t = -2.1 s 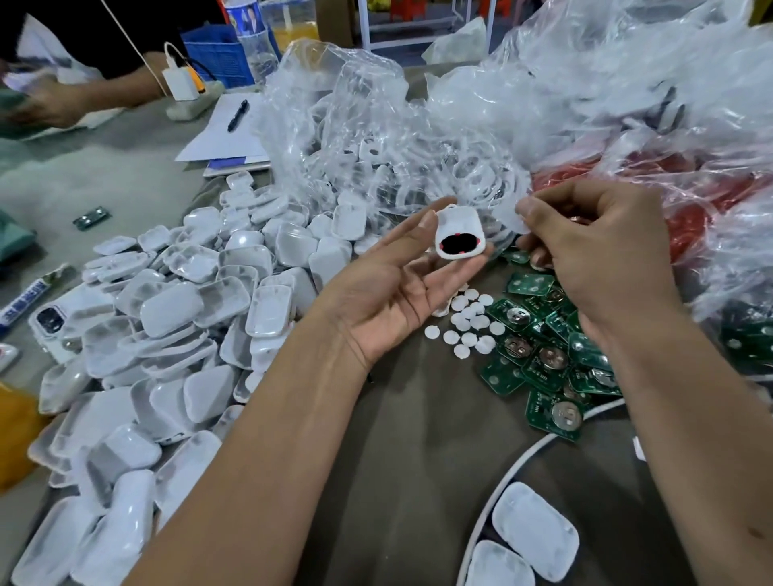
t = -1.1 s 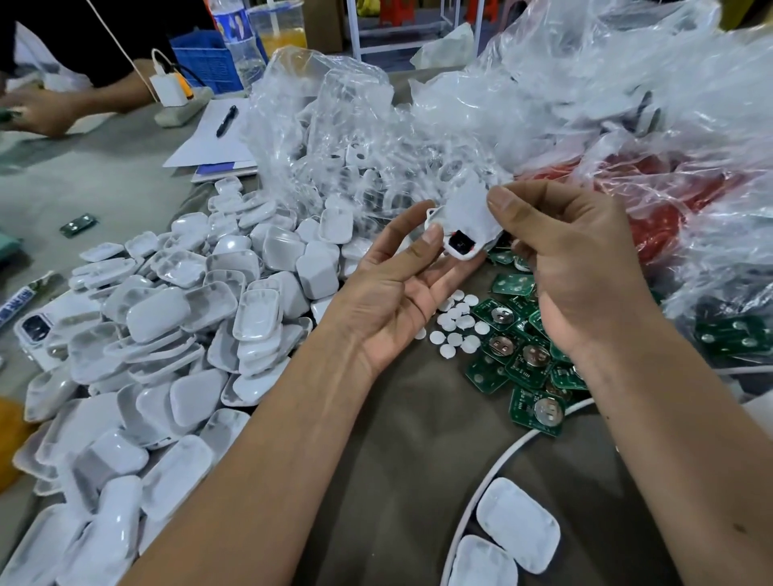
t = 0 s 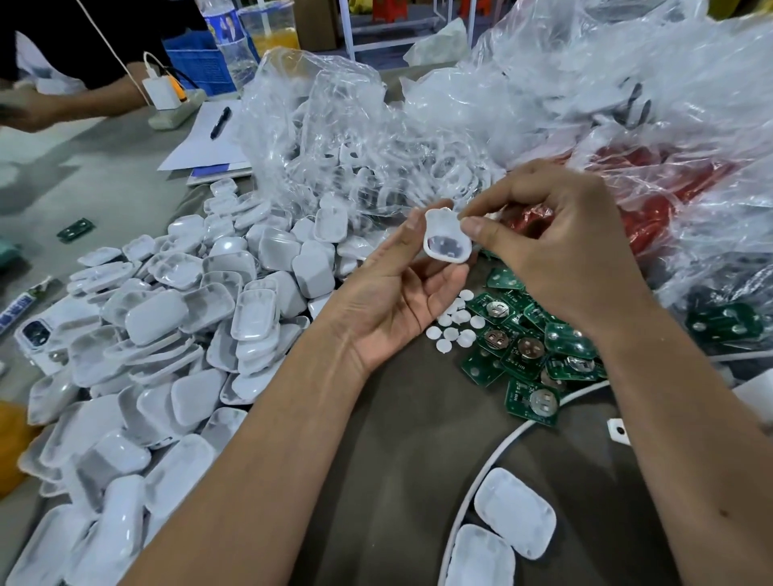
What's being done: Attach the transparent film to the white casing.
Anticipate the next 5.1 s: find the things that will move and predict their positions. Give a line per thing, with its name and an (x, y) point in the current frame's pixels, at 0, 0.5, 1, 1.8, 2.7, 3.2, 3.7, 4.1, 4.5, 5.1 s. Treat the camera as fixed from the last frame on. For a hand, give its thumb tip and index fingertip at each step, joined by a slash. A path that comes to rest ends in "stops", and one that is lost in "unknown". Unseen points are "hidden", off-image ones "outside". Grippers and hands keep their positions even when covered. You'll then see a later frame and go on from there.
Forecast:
white casing with dark window: (446, 236) (453, 244) (454, 243) (450, 243) (452, 236) (453, 230) (450, 227) (443, 219) (447, 221) (421, 360)
transparent film: (447, 237) (454, 247) (455, 245) (450, 244) (452, 238) (453, 232) (450, 229) (445, 220) (449, 221) (423, 358)
left hand: (426, 217)/(457, 212) (440, 229)/(466, 218) (441, 228)/(464, 213) (437, 226)/(462, 214) (436, 224)/(460, 208) (430, 218)/(457, 203) (428, 217)/(450, 204) (427, 228)/(436, 194) (438, 246)/(441, 194) (329, 184)/(362, 185)
right hand: (464, 222)/(465, 211) (453, 238)/(463, 235) (459, 235)/(466, 234) (446, 248)/(449, 243) (450, 246)/(459, 236) (476, 202)/(470, 213) (474, 187)/(459, 208) (434, 239)/(464, 188) (447, 242)/(469, 176) (427, 383)/(403, 328)

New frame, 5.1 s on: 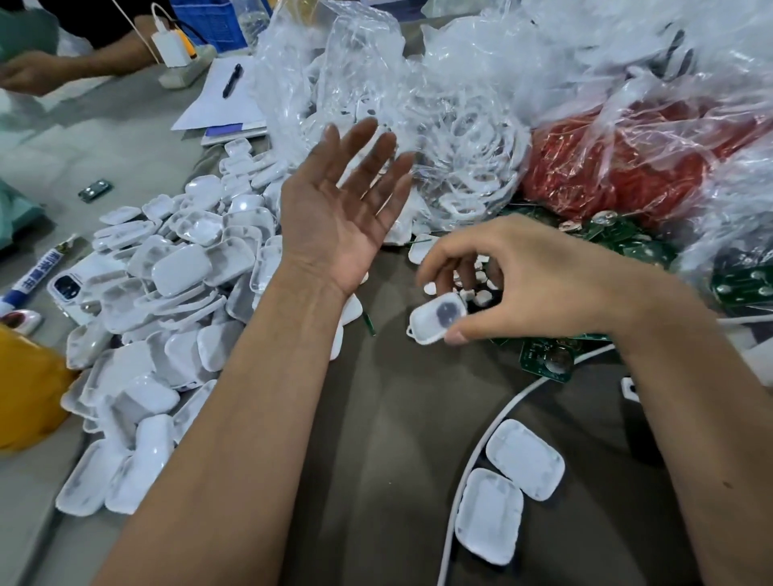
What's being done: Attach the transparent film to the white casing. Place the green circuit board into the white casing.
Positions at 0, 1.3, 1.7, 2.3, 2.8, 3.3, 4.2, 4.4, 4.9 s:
white casing with dark window: (437, 318) (453, 332) stops
transparent film: (440, 317) (456, 332) stops
green circuit board: hidden hidden hidden (512, 202) (486, 197) (483, 192) (473, 200) (476, 206) (463, 207)
left hand: (348, 137)/(381, 140) (402, 156)/(424, 159) (461, 203)/(460, 209) (465, 196)/(467, 200) (461, 218)/(462, 213) (457, 211)/(456, 203) (468, 211)/(458, 213) (470, 214)/(462, 213) (462, 219)/(457, 220)
right hand: (444, 339)/(421, 285) (525, 221)/(522, 208) (472, 265)/(507, 247) (492, 206)/(504, 197) (470, 207)/(499, 160) (496, 160)/(499, 163) (477, 222)/(493, 209) (474, 232)/(498, 219) (473, 214)/(491, 224)

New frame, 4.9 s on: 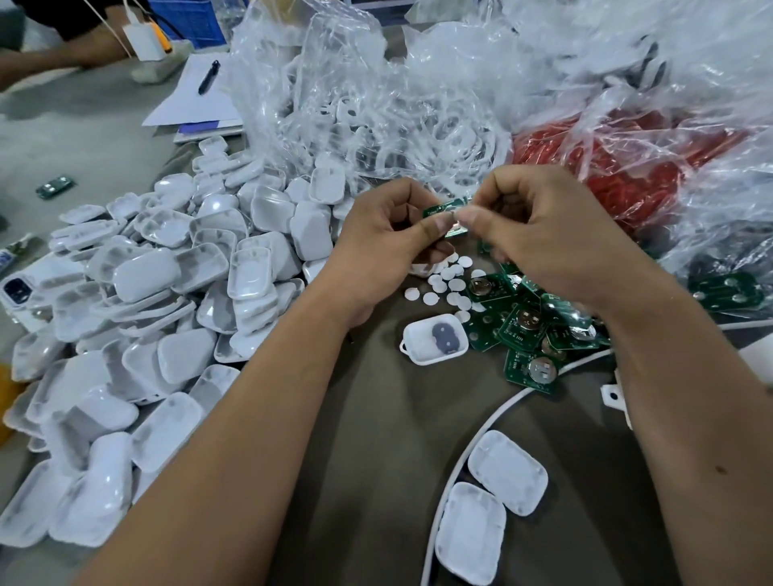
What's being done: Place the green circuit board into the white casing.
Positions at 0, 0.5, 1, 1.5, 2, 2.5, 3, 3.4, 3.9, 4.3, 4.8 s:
white casing with dark window: (435, 338) (435, 338) (435, 338) (435, 338) (435, 338) (440, 330) (424, 238) (441, 222) (449, 220) stops
transparent film: (437, 338) (437, 338) (437, 338) (437, 338) (437, 338) (441, 330) (426, 237) hidden hidden hidden hidden
green circuit board: (444, 211) (450, 215) (427, 220) (408, 199) (465, 204) (465, 213) (472, 196) (463, 211) (460, 213) stops
left hand: (443, 224)/(438, 224) (454, 228)/(444, 227) (433, 227)/(417, 225) (402, 206)/(398, 201) (432, 256)/(400, 249) (444, 364)/(434, 310) (434, 260)/(422, 230) (452, 240)/(430, 189) (459, 234)/(435, 189) (470, 232)/(436, 189) (473, 234)/(439, 185)
right hand: (455, 219)/(472, 229) (466, 191)/(482, 231) (441, 197)/(455, 230) (428, 214)/(433, 215) (471, 194)/(482, 197) (462, 228)/(468, 201) (481, 199)/(479, 179) (475, 196)/(479, 188) (472, 194)/(478, 192) (466, 189)/(473, 189) (449, 196)/(480, 195)

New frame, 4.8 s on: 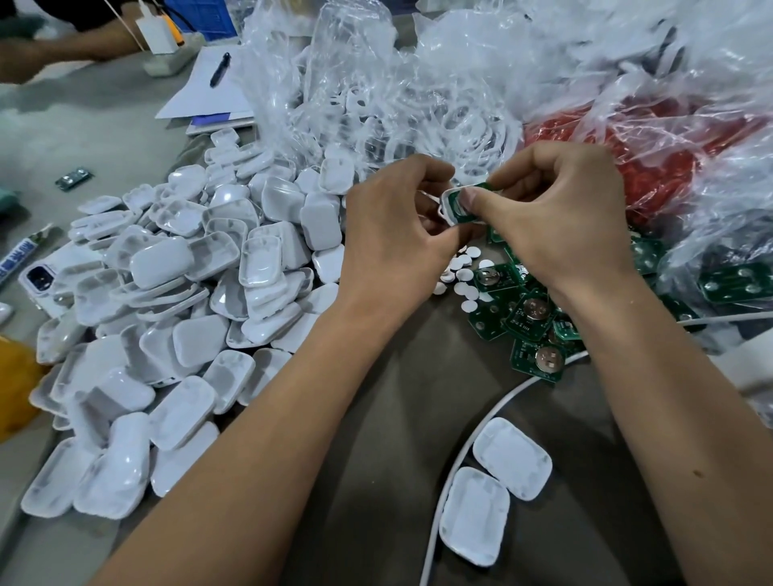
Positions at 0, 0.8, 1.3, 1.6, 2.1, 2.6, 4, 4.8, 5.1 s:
white casing with dark window: (457, 205) (474, 190) (473, 191) (477, 188) (466, 192) (466, 190) (451, 205) (444, 206) (444, 210)
green circuit board: (464, 203) (475, 188) (475, 188) (477, 186) (466, 192) (466, 190) (451, 208) (444, 208) (444, 211)
left hand: (482, 223)/(448, 175) (458, 209)/(456, 203) (461, 210)/(458, 202) (464, 214)/(459, 200) (445, 196)/(452, 195) (426, 186)/(444, 187) (441, 195)/(431, 184) (436, 198)/(435, 191) (421, 193)/(431, 192)
right hand: (459, 185)/(490, 184) (471, 187)/(485, 174) (473, 192)/(483, 173) (481, 191)/(485, 170) (474, 192)/(477, 168) (468, 191)/(473, 169) (457, 207)/(465, 197) (451, 215)/(465, 168) (445, 218)/(447, 190)

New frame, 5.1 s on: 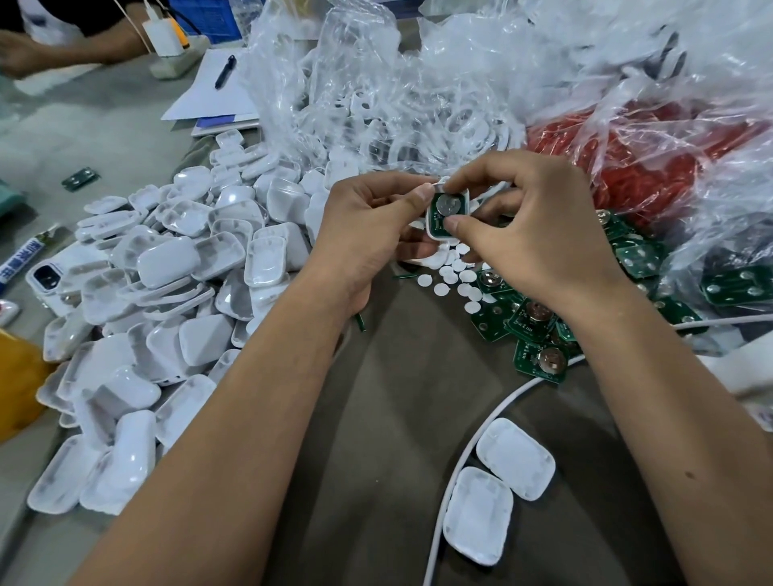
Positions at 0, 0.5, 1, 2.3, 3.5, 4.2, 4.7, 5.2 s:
left hand: (424, 195)/(434, 193) (428, 196)/(437, 196) (425, 192)/(439, 193) (431, 189)/(440, 192) (434, 200)/(440, 197) (446, 212)/(449, 192) (449, 219)/(453, 204) (444, 213)/(439, 199)
right hand: (449, 220)/(450, 192) (449, 210)/(453, 196) (448, 208)/(454, 197) (448, 204)/(453, 190) (438, 208)/(477, 168) (455, 204)/(469, 194) (459, 207)/(484, 202) (457, 190)/(469, 186)

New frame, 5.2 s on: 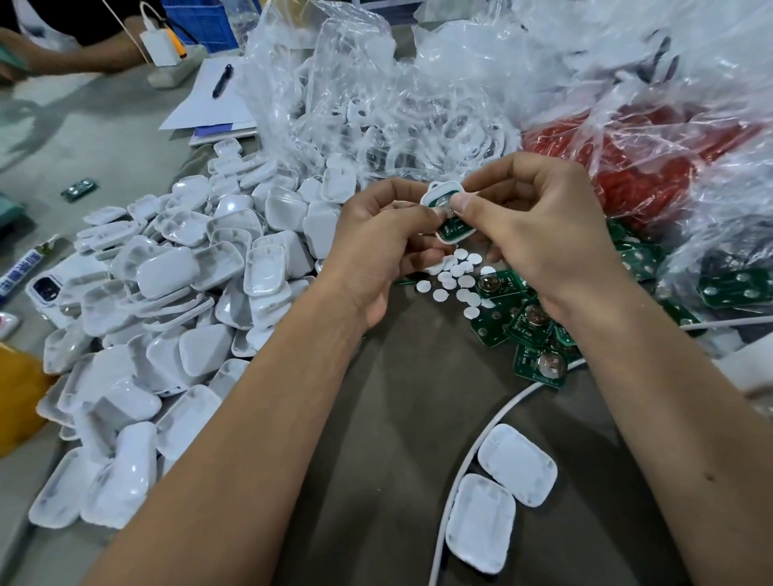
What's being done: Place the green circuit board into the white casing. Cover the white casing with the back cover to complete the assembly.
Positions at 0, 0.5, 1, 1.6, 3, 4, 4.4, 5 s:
white casing with dark window: (448, 213) (441, 206) (444, 181) (377, 136) (347, 137) (389, 162) (397, 168) (436, 183)
green circuit board: (451, 216) (444, 207) (447, 182) (379, 135) (349, 136) (393, 160) (401, 168) (439, 182)
white back cover: (479, 523) (479, 523) (479, 523) (479, 523) (491, 409) (464, 191) (474, 177) (504, 168)
left hand: (441, 219)/(436, 205) (436, 221)/(413, 207) (449, 193)/(455, 171) (383, 150)/(393, 128) (343, 146)/(355, 127) (407, 178)/(400, 143) (416, 190)/(410, 147) (451, 217)/(442, 165)
right hand: (454, 197)/(466, 192) (431, 228)/(449, 187) (447, 192)/(456, 150) (435, 202)/(442, 193) (498, 404)/(493, 382) (458, 204)/(475, 186) (470, 189)/(495, 181) (535, 121)/(522, 171)

